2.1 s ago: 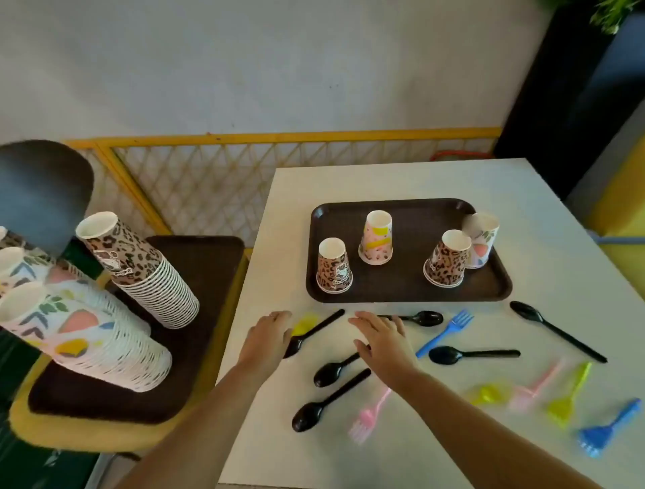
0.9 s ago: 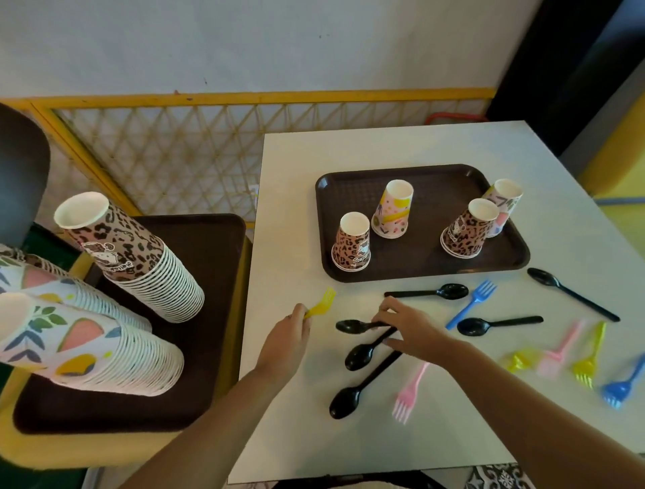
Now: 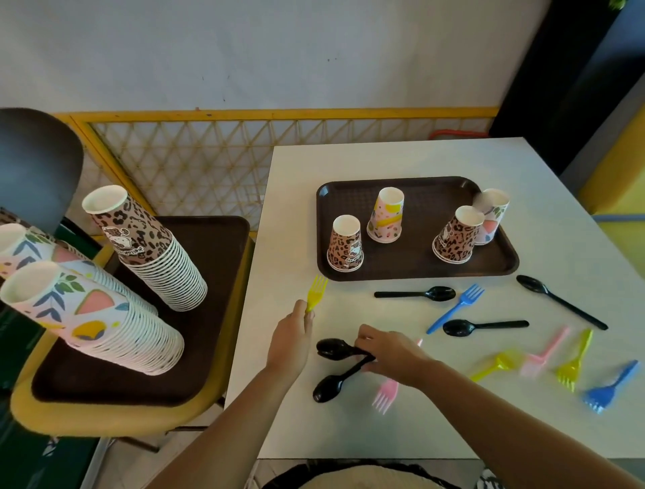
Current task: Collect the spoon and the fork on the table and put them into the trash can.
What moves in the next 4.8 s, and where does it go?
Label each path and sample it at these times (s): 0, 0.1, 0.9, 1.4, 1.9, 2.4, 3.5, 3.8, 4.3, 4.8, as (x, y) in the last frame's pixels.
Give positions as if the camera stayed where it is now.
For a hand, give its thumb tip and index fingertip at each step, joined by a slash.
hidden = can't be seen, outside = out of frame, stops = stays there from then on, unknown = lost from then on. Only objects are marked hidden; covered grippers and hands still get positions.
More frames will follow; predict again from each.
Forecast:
yellow plastic fork: (315, 293) (314, 293) (346, 268) (408, 252) (428, 278) (424, 278) (426, 245) (432, 254) (435, 256) (458, 263)
black plastic spoon: (340, 349) (341, 346) (356, 290) (406, 266) (423, 292) (418, 292) (430, 262) (436, 271) (433, 272) (456, 277)
black plastic spoon: (342, 352) (343, 349) (357, 295) (405, 272) hidden hidden hidden hidden hidden hidden
black plastic spoon: (340, 380) (336, 369) (358, 298) (402, 274) hidden hidden hidden hidden hidden hidden
black plastic spoon: (418, 293) (418, 293) (418, 293) (418, 293) (436, 295) (426, 288) (426, 256) (432, 265) hidden hidden
black plastic spoon: (481, 326) (481, 326) (481, 326) (481, 326) (481, 326) (481, 326) (475, 297) (486, 282) hidden hidden
pink plastic fork: (388, 391) (388, 391) (388, 391) (383, 390) (437, 346) (466, 345) (475, 284) (489, 264) (472, 274) (523, 257)
blue plastic fork: (457, 308) (457, 308) (457, 308) (457, 308) (457, 308) (457, 308) (457, 308) (457, 308) (456, 320) (527, 273)
yellow plastic fork: (496, 366) (496, 366) (496, 366) (496, 366) (496, 366) (492, 372) (483, 293) (484, 271) (460, 280) (520, 264)
left hand: (311, 309)/(308, 315) (310, 308)/(309, 316) (366, 293)/(363, 299) (402, 287)/(396, 269) (404, 299)/(411, 280) (390, 289)/(399, 282) (420, 277)/(417, 269) (432, 282)/(423, 279) (420, 281)/(420, 273) (445, 288)/(443, 280)
right hand: (359, 363)/(353, 346) (358, 357)/(355, 343) (363, 324)/(361, 312) (397, 368)/(389, 360) (460, 355)/(468, 350) (485, 380)/(494, 360) (491, 305)/(490, 304) (483, 294)/(483, 290) (459, 301)/(469, 309) (528, 291)/(521, 294)

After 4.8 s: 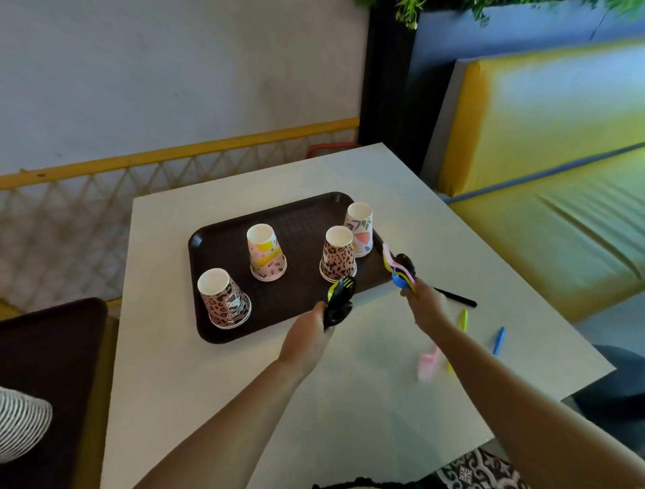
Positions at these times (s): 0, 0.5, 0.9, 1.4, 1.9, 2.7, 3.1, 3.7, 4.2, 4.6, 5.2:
yellow plastic fork: (339, 287) (358, 279) (367, 303) (361, 322) (377, 336) (394, 331) (391, 323) (398, 307) (416, 299) (470, 289) outside
black plastic spoon: (339, 305) (363, 293) (376, 318) (371, 336) (388, 351) (406, 342) (402, 334) (408, 321) (422, 315) (473, 305) outside
black plastic spoon: (435, 288) (427, 265) (410, 285) (407, 284) (416, 324) (426, 306) (439, 330) (462, 336) (469, 332) (516, 310) hidden
pink plastic fork: (395, 263) (426, 271) (419, 291) (419, 298) (444, 337) (455, 318) (473, 335) (497, 341) (493, 350) (550, 328) outside
blue plastic fork: (400, 279) (438, 280) (428, 293) (418, 297) (438, 332) (447, 337) (452, 339) hidden hidden hidden hidden
yellow plastic fork: (394, 270) (418, 280) (417, 302) (410, 301) (435, 347) (442, 328) (460, 343) (483, 350) (484, 356) (539, 337) outside
pink plastic fork: (430, 361) (430, 361) (430, 361) (430, 361) (425, 362) (435, 324) (450, 344) hidden hidden hidden hidden
yellow plastic fork: (461, 331) (461, 331) (461, 331) (461, 331) (461, 331) (461, 331) (462, 352) (484, 357) (484, 362) hidden hidden
blue plastic fork: (498, 343) (498, 343) (498, 343) (498, 343) (498, 343) (498, 343) (498, 343) (489, 373) (461, 330) (505, 304) outside
left hand: (332, 318)/(330, 308) (363, 308)/(356, 306) (381, 332)/(371, 341) (376, 353)/(369, 361) (396, 369)/(390, 377) (416, 360)/(409, 368) (412, 353)/(404, 358) (416, 335)/(407, 344) (428, 330)/(414, 335) (472, 320)/(464, 326) outside
right hand: (408, 293)/(403, 298) (431, 291)/(442, 278) (433, 296)/(432, 284) (433, 299)/(429, 291) (440, 333)/(425, 316) (447, 314)/(441, 300) (464, 337)/(444, 323) (498, 356)/(475, 334) (485, 337)/(478, 329) (535, 320)/(525, 316) outside

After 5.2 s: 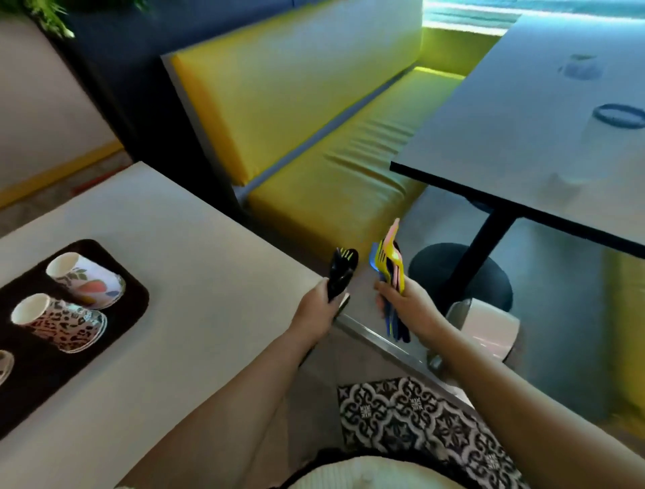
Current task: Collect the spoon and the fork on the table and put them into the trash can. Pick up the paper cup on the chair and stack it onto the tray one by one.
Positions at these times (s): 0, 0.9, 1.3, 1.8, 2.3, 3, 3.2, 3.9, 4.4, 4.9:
yellow plastic fork: (344, 256) (485, 319) (471, 336) hidden hidden hidden hidden hidden hidden hidden
black plastic spoon: (341, 274) (481, 331) (470, 346) (468, 347) hidden hidden hidden hidden hidden hidden
pink plastic fork: (392, 242) (528, 352) (500, 352) hidden hidden hidden hidden hidden hidden hidden
yellow plastic fork: (389, 264) (529, 347) (501, 347) (483, 348) hidden hidden hidden hidden hidden hidden
blue plastic fork: (379, 267) (516, 356) (490, 357) (482, 382) hidden hidden hidden hidden hidden hidden
white trash can swing lid: (488, 331) (488, 331) (488, 331) (497, 317) (491, 323) (503, 310) (503, 310) hidden hidden hidden
left hand: (348, 288)/(344, 293) (490, 339)/(487, 348) (475, 350)/(470, 355) (479, 356)/(472, 366) (470, 350)/(472, 357) (442, 324)/(436, 316) (423, 315)/(409, 297) (254, 343)/(213, 329) outside outside
right hand: (382, 286)/(381, 293) (519, 370)/(527, 372) (493, 368)/(498, 368) (479, 367)/(478, 367) (478, 354)/(472, 352) (457, 322)/(448, 315) (435, 295)/(422, 293) (290, 311)/(256, 279) outside outside

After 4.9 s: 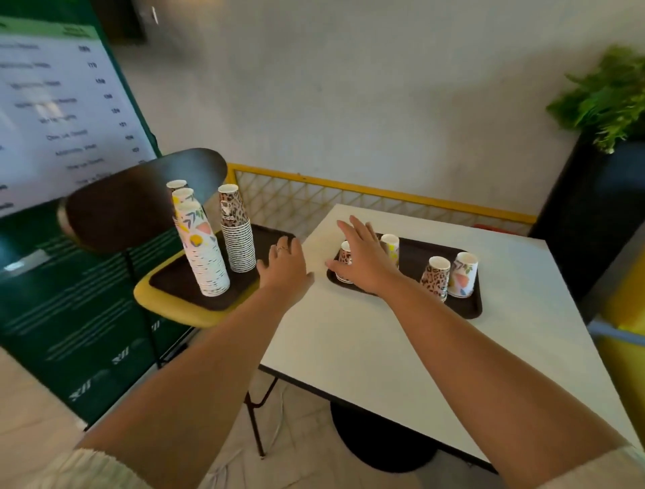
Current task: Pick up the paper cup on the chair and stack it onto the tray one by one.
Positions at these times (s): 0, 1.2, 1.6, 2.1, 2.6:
stack of fruit-print paper cups: (203, 250) (210, 254) (219, 259) (236, 263) (266, 253)
left hand: (311, 270)/(292, 233) (207, 235)/(183, 214) (211, 258)/(190, 234) (225, 283)/(210, 262) (246, 283)/(236, 257)
right hand: (326, 258)/(339, 217) (179, 215)/(188, 189) (188, 222)/(195, 200) (201, 220)/(211, 200) (222, 205)/(239, 180)

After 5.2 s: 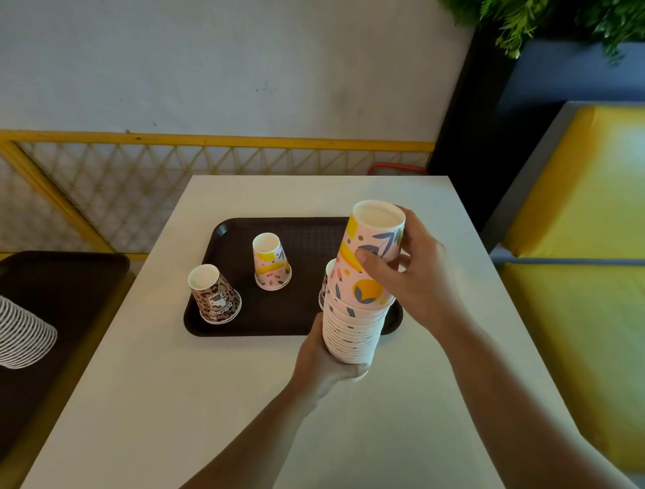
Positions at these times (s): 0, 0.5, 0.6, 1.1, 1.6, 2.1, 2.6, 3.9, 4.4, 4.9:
stack of fruit-print paper cups: (361, 287) (355, 301) (353, 299) (339, 295) (348, 290) (355, 317) (353, 296) (356, 328) (349, 305) (353, 303)
pink fruit-print paper cup: (369, 254) (411, 191) (426, 181) (386, 241) (386, 254) (386, 254) (386, 254) (386, 254) (386, 254) hidden
pink fruit-print paper cup: hidden (358, 274) (356, 273) (338, 272) (348, 261) (368, 244) (409, 191) hidden hidden hidden
pink pineapple and banana paper cup: hidden hidden hidden hidden hidden hidden (352, 276) (373, 240) (391, 212) (385, 261)
pink banana-print paper cup: hidden hidden hidden hidden hidden hidden hidden (357, 312) (351, 285) (354, 281)
left hand: (373, 371)/(345, 314) (373, 364)/(344, 314) (373, 364)/(340, 314) (364, 357)/(326, 311) (372, 359)/(339, 307) (375, 363)/(347, 313) (376, 358)/(340, 307) (378, 367)/(348, 313) (374, 363)/(340, 312) (374, 363)/(345, 311)
right hand: (354, 250)/(372, 214) (423, 170)/(427, 161) (432, 163)/(441, 156) (374, 237)/(397, 215) (356, 245)/(367, 210) (360, 245)/(372, 219) (404, 188)/(418, 178) (374, 222)/(383, 197) (387, 198)/(408, 179) (368, 233)/(371, 212)

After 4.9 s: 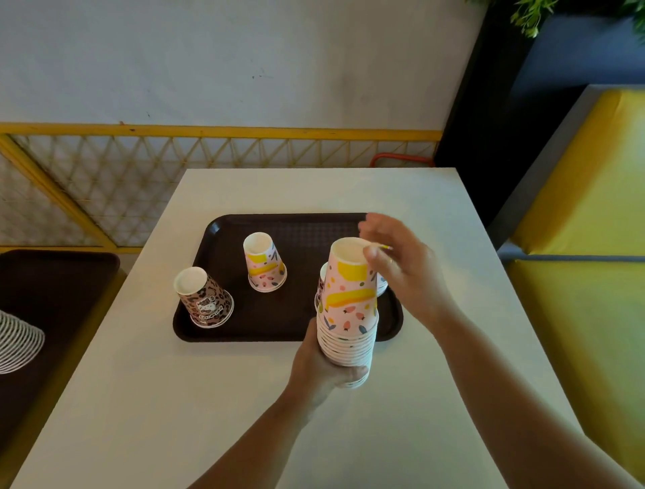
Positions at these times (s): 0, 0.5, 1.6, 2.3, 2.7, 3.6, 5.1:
stack of fruit-print paper cups: (349, 311) (352, 345) (351, 315) (352, 322) (351, 318) (355, 348) (358, 350)
pink banana-print paper cup: (350, 286) (362, 275) (383, 267) (383, 267) (383, 267) hidden hidden
pink pineapple and kiwi paper cup: hidden (353, 335) (352, 293) (393, 204) (386, 210) (379, 227) hidden
pink pineapple and kiwi paper cup: hidden hidden hidden (353, 304) (351, 300) (367, 285) (378, 230)
pink orange-and-leaf paper cup: hidden hidden hidden hidden hidden (355, 342) (362, 289)
left hand: (369, 377)/(340, 318) (373, 382)/(345, 324) (374, 376)/(345, 319) (373, 379)/(347, 326) (370, 375)/(345, 320) (378, 378)/(351, 315) (382, 364)/(356, 310)
right hand: (361, 241)/(366, 214) (351, 264)/(363, 231) (345, 268)/(363, 232) (403, 181)/(416, 163) (377, 201)/(402, 176) (356, 270)/(370, 239) (351, 285)/(365, 254)

